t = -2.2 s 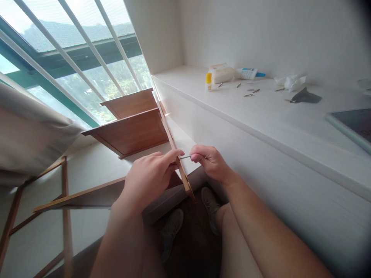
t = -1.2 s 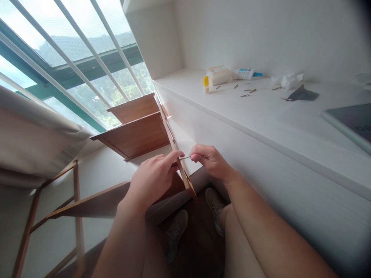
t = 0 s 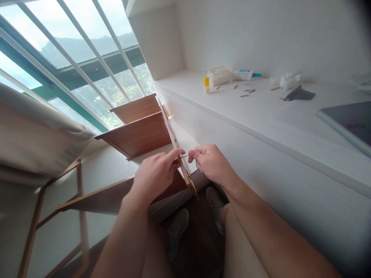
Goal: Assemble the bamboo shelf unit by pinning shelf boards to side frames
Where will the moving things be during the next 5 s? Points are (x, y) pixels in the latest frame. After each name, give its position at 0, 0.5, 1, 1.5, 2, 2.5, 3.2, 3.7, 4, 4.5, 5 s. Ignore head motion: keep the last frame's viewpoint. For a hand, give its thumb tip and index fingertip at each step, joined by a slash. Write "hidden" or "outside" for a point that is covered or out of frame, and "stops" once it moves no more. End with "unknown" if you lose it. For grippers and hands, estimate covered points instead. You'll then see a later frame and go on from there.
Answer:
small metal hex key: (185, 156) (194, 152) (186, 156) (186, 156) (186, 156) (192, 151) (199, 144) (198, 171) hidden hidden hidden
left hand: (177, 163)/(184, 154) (176, 164)/(184, 155) (177, 163)/(183, 154) (176, 163)/(184, 154) (176, 163)/(184, 153) (176, 163)/(184, 151) (161, 181)/(156, 154) unknown
right hand: (189, 151)/(190, 163) (198, 147)/(196, 155) (190, 154)/(188, 160) (190, 155)/(187, 161) (190, 153)/(189, 163) (196, 147)/(196, 158) (199, 146)/(198, 150) (205, 161)/(210, 163) (216, 193)/(219, 205) (244, 181)/(235, 177) (247, 95)/(243, 93)

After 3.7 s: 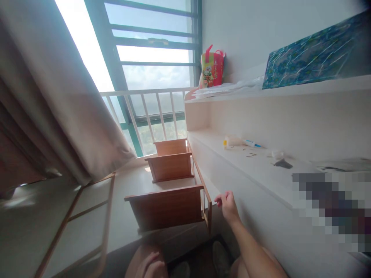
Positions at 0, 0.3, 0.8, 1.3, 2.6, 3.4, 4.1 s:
small metal screw: hidden hidden hidden (249, 154) (219, 193) (206, 217) (199, 221)
right hand: (222, 194)/(225, 198) (229, 218)/(231, 234) (245, 196)/(241, 198) (252, 156)/(250, 154) (226, 187)/(226, 189) (207, 217)/(206, 219) (199, 221)/(199, 222)

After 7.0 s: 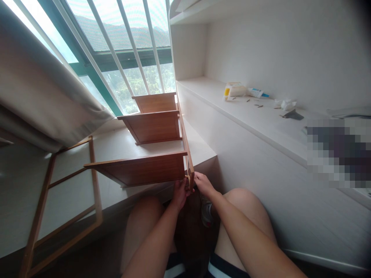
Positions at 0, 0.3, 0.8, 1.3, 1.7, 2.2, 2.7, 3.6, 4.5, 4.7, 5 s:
right hand: (192, 175)/(191, 180) (192, 175)/(192, 180) (197, 175)/(195, 178) (195, 177)/(190, 178) (196, 176)/(191, 178) (195, 177)/(190, 177) (196, 176)/(197, 178) (197, 175)/(198, 180) (198, 177)/(197, 181) stops

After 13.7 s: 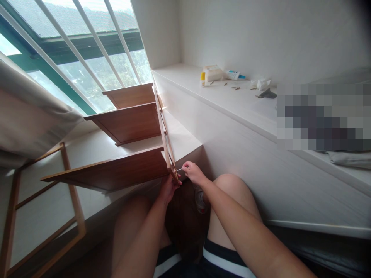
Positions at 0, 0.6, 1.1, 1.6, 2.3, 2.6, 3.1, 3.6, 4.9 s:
small metal hex key: (180, 169) (180, 170) (179, 170) (180, 169) (185, 163) (181, 169) stops
right hand: (183, 168)/(183, 170) (183, 169)/(183, 171) (182, 170)/(183, 173) (183, 167)/(184, 170) (188, 161)/(190, 166) (184, 167)/(186, 171) stops

